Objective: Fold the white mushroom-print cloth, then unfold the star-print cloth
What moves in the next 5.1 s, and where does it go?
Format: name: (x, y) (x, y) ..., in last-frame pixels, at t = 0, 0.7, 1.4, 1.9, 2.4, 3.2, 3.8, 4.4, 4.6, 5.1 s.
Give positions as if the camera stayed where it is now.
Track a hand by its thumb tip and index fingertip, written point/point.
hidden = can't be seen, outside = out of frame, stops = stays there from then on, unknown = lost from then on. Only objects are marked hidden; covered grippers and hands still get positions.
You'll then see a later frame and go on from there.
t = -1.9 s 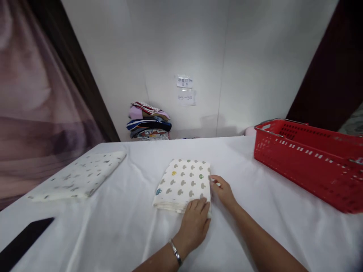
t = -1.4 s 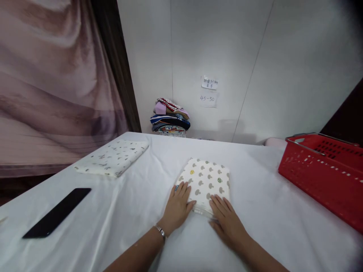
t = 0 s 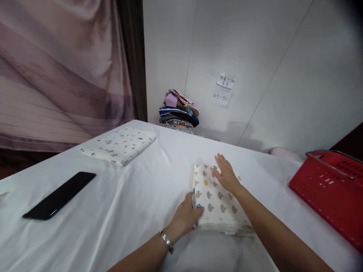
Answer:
white mushroom-print cloth: (219, 198) (218, 199) (214, 199) (213, 199) (214, 198) (207, 187) (208, 184) (210, 185) stops
left hand: (202, 208)/(195, 194) (201, 209)/(195, 191) (199, 204)/(192, 190) (198, 207)/(192, 190) (198, 206)/(194, 191) (185, 191)/(180, 181) (186, 189)/(183, 184) (190, 202)/(192, 197) (187, 202)/(191, 197) (184, 202)/(188, 199)
right hand: (212, 171)/(213, 159) (196, 169)/(196, 161) (191, 167)/(193, 166) (195, 164)/(192, 159) (196, 161)/(200, 167) (196, 162)/(197, 159) (234, 226)/(231, 207) (236, 216)/(232, 206) (236, 215)/(230, 207) (238, 216)/(231, 210)

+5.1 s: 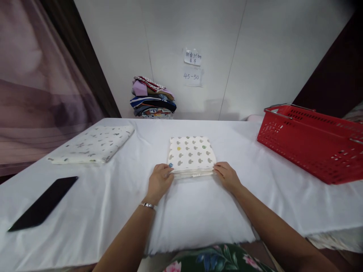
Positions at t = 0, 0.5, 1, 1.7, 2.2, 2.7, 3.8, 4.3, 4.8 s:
left hand: (171, 173)/(174, 171) (176, 172)/(178, 169) (172, 171)/(174, 175) (170, 171)/(169, 176) (173, 163)/(168, 158) (173, 165)/(170, 161) (172, 166)/(170, 161) (172, 163)/(170, 159) (178, 163)/(176, 158)
right hand: (216, 170)/(212, 168) (215, 170)/(210, 167) (215, 170)/(211, 169) (187, 175)/(188, 162) (193, 156)/(193, 150) (167, 144)/(169, 141) (168, 141)/(167, 141) (177, 163)/(175, 157) (195, 172)/(192, 167)

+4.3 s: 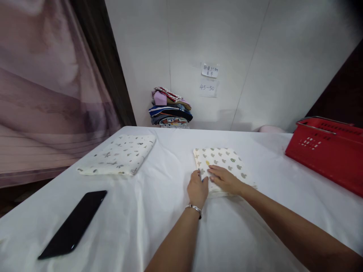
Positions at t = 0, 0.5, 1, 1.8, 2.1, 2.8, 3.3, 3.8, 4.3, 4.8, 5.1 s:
left hand: (205, 177)/(200, 172) (215, 178)/(212, 172) (223, 188)/(223, 188) (223, 188)/(223, 187) (220, 186)/(225, 184) (224, 189)/(224, 189) stops
right hand: (211, 178)/(206, 170) (234, 190)/(228, 183) (237, 188)/(230, 184) (240, 189)/(234, 185) (241, 188)/(235, 184) (238, 190)/(232, 187) (238, 189)/(233, 189) (239, 189)/(235, 191) (237, 190)/(231, 187) stops

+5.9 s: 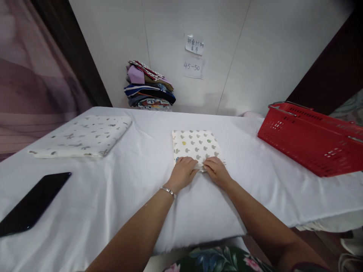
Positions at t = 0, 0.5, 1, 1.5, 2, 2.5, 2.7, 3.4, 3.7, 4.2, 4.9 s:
right hand: (205, 167)/(202, 164) (205, 167)/(200, 164) (204, 168)/(199, 164) (232, 158)/(229, 157) (223, 158)/(226, 163) (224, 159)/(225, 163) (223, 159)/(226, 164) (224, 160)/(226, 165) (225, 160)/(224, 163) (211, 167)/(210, 156) (195, 160)/(193, 150)

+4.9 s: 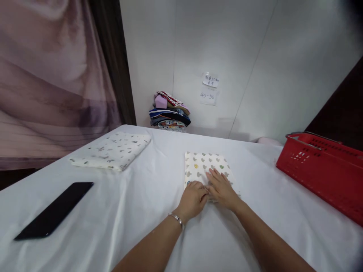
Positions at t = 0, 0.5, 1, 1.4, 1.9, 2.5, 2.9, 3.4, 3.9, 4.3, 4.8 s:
white mushroom-print cloth: (209, 175) (210, 174) (210, 174) (211, 174) (223, 184) (224, 183) (223, 183) (221, 183) (224, 181) (223, 182) (221, 184)
left hand: (207, 194)/(207, 199) (193, 180)/(194, 182) (188, 182)/(186, 178) (187, 179)/(183, 173) (195, 192)/(194, 186) (192, 176)/(195, 167) (189, 173)/(192, 169) (184, 174)/(188, 170) (197, 171)/(202, 163) (203, 178)/(200, 167) (203, 178)/(200, 167)
right hand: (208, 185)/(206, 175) (205, 188)/(204, 178) (206, 190)/(203, 179) (202, 200)/(193, 187) (244, 206)/(233, 198) (243, 209)/(232, 198) (241, 208)/(231, 199) (240, 208)/(230, 200) (238, 208)/(229, 200) (245, 207)/(233, 198) (206, 162)/(203, 152)

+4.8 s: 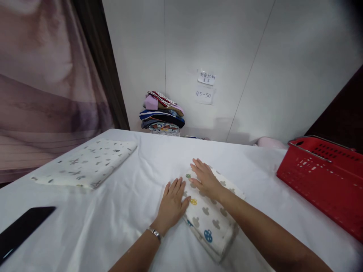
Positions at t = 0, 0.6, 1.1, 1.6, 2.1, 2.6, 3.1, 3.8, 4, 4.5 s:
white mushroom-print cloth: (209, 207) (208, 207) (207, 207) (207, 206) (193, 177) (192, 179) (191, 178) (194, 178) stops
left hand: (188, 198)/(187, 183) (188, 198)/(187, 183) (188, 198)/(186, 184) (177, 190)/(169, 179) (172, 158)/(168, 147) (184, 184)/(183, 174) (216, 200)/(214, 183) (222, 191)/(219, 184) (220, 189)/(218, 186) (223, 191)/(222, 192)
right hand: (191, 180)/(190, 166) (192, 176)/(194, 166) (207, 170)/(210, 172) (210, 175)/(213, 178) (209, 167)/(208, 169) (213, 178)/(210, 176) (219, 185)/(217, 181) stops

